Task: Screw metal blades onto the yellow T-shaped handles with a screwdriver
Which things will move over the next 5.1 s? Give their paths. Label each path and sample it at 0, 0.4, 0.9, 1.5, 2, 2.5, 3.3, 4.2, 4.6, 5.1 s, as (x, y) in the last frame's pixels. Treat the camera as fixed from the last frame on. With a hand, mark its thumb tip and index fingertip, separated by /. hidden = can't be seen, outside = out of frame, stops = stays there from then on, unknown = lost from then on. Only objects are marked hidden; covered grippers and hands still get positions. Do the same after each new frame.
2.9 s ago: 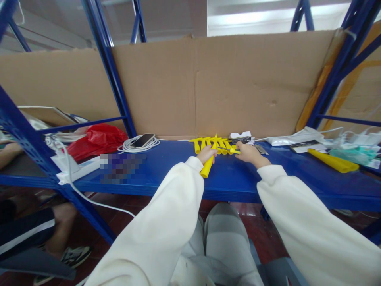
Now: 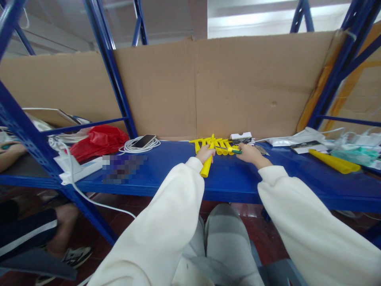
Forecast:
green and yellow screwdriver: (233, 150) (233, 151) (234, 152) (234, 152) (234, 152) (235, 152) (235, 153) (231, 159) stops
left hand: (214, 154)/(217, 151) (214, 155)/(214, 149) (214, 155)/(218, 152) (215, 155)/(218, 152) (215, 155)/(216, 149) (215, 155)/(218, 150) (215, 155)/(219, 153) (221, 157)/(225, 151) stops
right hand: (238, 154)/(237, 150) (237, 156)/(235, 151) (238, 156)/(236, 151) (238, 156)/(236, 151) (237, 156)/(236, 153) (238, 156)/(236, 152) (238, 157)/(236, 154) (225, 152)/(226, 151) (226, 149)/(226, 150) (227, 150)/(226, 151)

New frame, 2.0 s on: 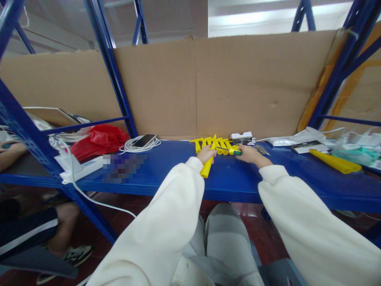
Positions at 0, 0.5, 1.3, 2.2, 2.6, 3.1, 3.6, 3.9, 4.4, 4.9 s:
green and yellow screwdriver: (235, 152) (235, 152) (235, 153) (231, 159) stops
left hand: (215, 155)/(216, 149) (215, 155)/(219, 150) (216, 155)/(219, 152) (221, 157)/(225, 150) (223, 158)/(227, 152) (224, 158)/(227, 153) (223, 157)/(224, 151) (221, 157)/(223, 151) stops
right hand: (237, 156)/(236, 153) (238, 156)/(236, 151) (239, 156)/(236, 154) (226, 152)/(226, 151) (226, 149)/(226, 149) (227, 149)/(227, 151) (245, 149)/(242, 150) (238, 154)/(238, 157) (236, 159)/(234, 157) (237, 156)/(236, 158)

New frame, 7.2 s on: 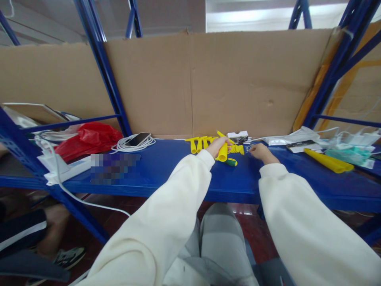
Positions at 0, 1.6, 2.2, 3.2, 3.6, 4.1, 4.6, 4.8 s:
yellow T-shaped handle: (223, 148) (202, 154) (204, 155) (206, 158) stops
green and yellow screwdriver: (229, 161) (229, 161) (229, 161) (231, 150) stops
left hand: (229, 142)/(230, 139) (207, 148)/(207, 144) (208, 150)/(205, 139) (211, 154)/(209, 142) stops
right hand: (250, 152)/(246, 151) (248, 149)/(249, 150) (244, 148)/(240, 149) (236, 152)/(233, 148) stops

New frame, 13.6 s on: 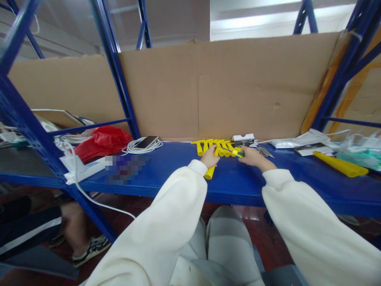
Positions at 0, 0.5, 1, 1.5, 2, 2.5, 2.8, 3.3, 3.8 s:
yellow T-shaped handle: (213, 161) (213, 161) (213, 161) (213, 162) (213, 161) (215, 161) (219, 161) stops
green and yellow screwdriver: (238, 153) (238, 153) (238, 154) (238, 154) (239, 154) (236, 161) stops
left hand: (218, 158)/(218, 146) (217, 157)/(218, 146) (217, 157)/(217, 146) (217, 158)/(218, 146) (217, 157)/(218, 145) (220, 155)/(221, 141) (225, 157)/(230, 143) stops
right hand: (240, 158)/(238, 155) (239, 157)/(238, 155) (239, 158)/(237, 157) (238, 157)/(236, 156) (239, 159)/(239, 156) (231, 164)/(233, 163) (229, 152)/(230, 151) (231, 148)/(234, 150) (232, 148)/(233, 150)

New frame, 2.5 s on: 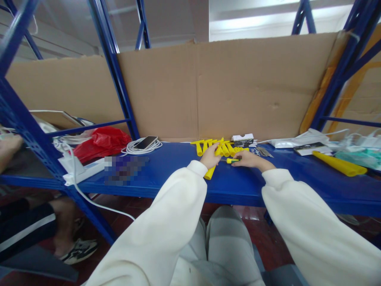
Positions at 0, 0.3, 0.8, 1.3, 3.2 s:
yellow T-shaped handle: (214, 161) (219, 162) (221, 161) (222, 161) (244, 155)
left hand: (220, 156)/(220, 141) (225, 157)/(229, 143) (225, 158)/(232, 145) (225, 158)/(232, 145) (251, 148)/(250, 142)
right hand: (231, 164)/(233, 163) (229, 152)/(230, 151) (231, 148)/(233, 150) (231, 148)/(233, 151) (272, 142)/(270, 140)

